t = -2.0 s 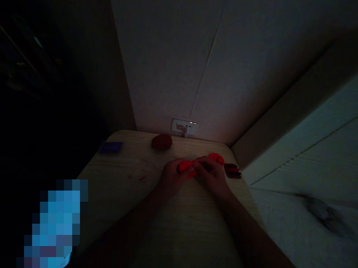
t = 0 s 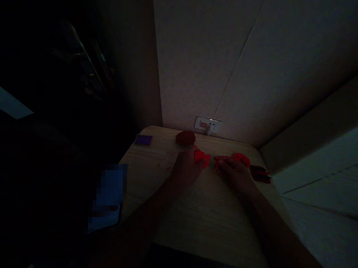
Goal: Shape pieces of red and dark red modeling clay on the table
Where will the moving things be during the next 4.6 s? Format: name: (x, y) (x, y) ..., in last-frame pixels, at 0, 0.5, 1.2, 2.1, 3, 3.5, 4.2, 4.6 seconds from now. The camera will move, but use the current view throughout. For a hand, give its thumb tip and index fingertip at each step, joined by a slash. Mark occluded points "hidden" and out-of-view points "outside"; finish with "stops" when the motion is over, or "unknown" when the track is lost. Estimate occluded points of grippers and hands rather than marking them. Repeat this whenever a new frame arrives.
bright red clay piece: (201, 158) (170, 160) (169, 163) stops
dark red clay piece: (185, 138) (185, 138) (185, 138) (185, 138) (187, 138) (184, 138) (206, 155) (210, 161)
left hand: (204, 159)/(202, 156) (171, 159)/(169, 151) (132, 186)/(125, 200) (163, 181)/(156, 191) (187, 136)/(179, 135) (186, 142)/(180, 133) (208, 156)/(204, 147) (214, 163)/(212, 154)
right hand: (218, 161)/(214, 159) (212, 164)/(212, 168) (211, 166)/(211, 169) (211, 168)/(209, 167) (212, 166)/(209, 164) (213, 167)/(210, 165) (227, 155)/(226, 157) (216, 162)/(213, 159)

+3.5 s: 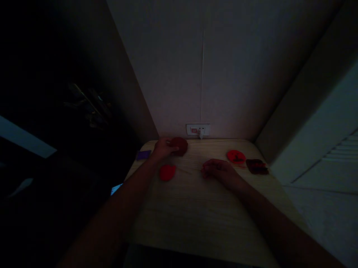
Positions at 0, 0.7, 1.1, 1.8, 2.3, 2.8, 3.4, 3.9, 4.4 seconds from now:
dark red clay piece: (178, 146) (199, 157) (203, 163) (202, 165) stops
left hand: (181, 149)/(175, 142) (200, 158)/(197, 150) (206, 164)/(205, 156) (204, 160)/(204, 157) (206, 161)/(206, 157) (206, 161)/(205, 157) (207, 162)/(207, 160) stops
right hand: (204, 168)/(203, 166) (215, 154)/(216, 156) (207, 162)/(204, 161) (208, 162)/(207, 158) (208, 163)/(207, 164) (209, 163)/(208, 159) (210, 162)/(208, 160) (210, 161)/(209, 162) (209, 165)/(209, 165)

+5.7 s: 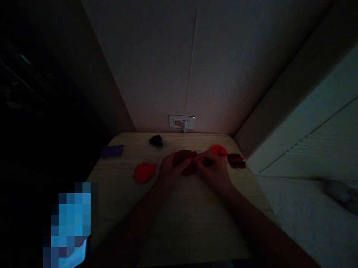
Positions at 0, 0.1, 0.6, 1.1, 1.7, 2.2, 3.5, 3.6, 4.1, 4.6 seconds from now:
bright red clay piece: (144, 172) (144, 172) (144, 172) (144, 172) (144, 172) (144, 172) (144, 172) (145, 171) (144, 172) (152, 181)
dark red clay piece: (185, 162) (185, 162) (186, 165) (187, 165) (191, 164) (191, 164) (167, 149) (164, 148) stops
left hand: (193, 160)/(192, 153) (192, 160)/(192, 153) (191, 159)/(190, 154) (190, 160)/(190, 154) (190, 158)/(192, 153) (190, 159)/(191, 154) (145, 176)/(143, 168) (145, 175)/(142, 166) (141, 176)/(139, 167) (157, 181)/(154, 175)
right hand: (194, 160)/(195, 161) (193, 160)/(196, 161) (193, 160)/(193, 161) (192, 160)/(195, 162) (196, 155)/(196, 159) (195, 156)/(195, 158) (173, 146)/(175, 146) (170, 143)/(172, 146) (173, 146)/(173, 143) (162, 177)/(162, 175)

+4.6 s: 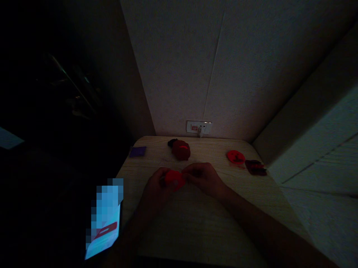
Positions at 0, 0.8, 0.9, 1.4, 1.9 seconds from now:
left hand: (177, 179)/(174, 175) (182, 176)/(180, 179) (182, 178)/(179, 181) (179, 173)/(177, 174) (183, 181)/(178, 179)
right hand: (182, 176)/(181, 175) (181, 181)/(181, 177) (181, 183)/(181, 181) (182, 174)/(183, 173) (182, 179)/(181, 182)

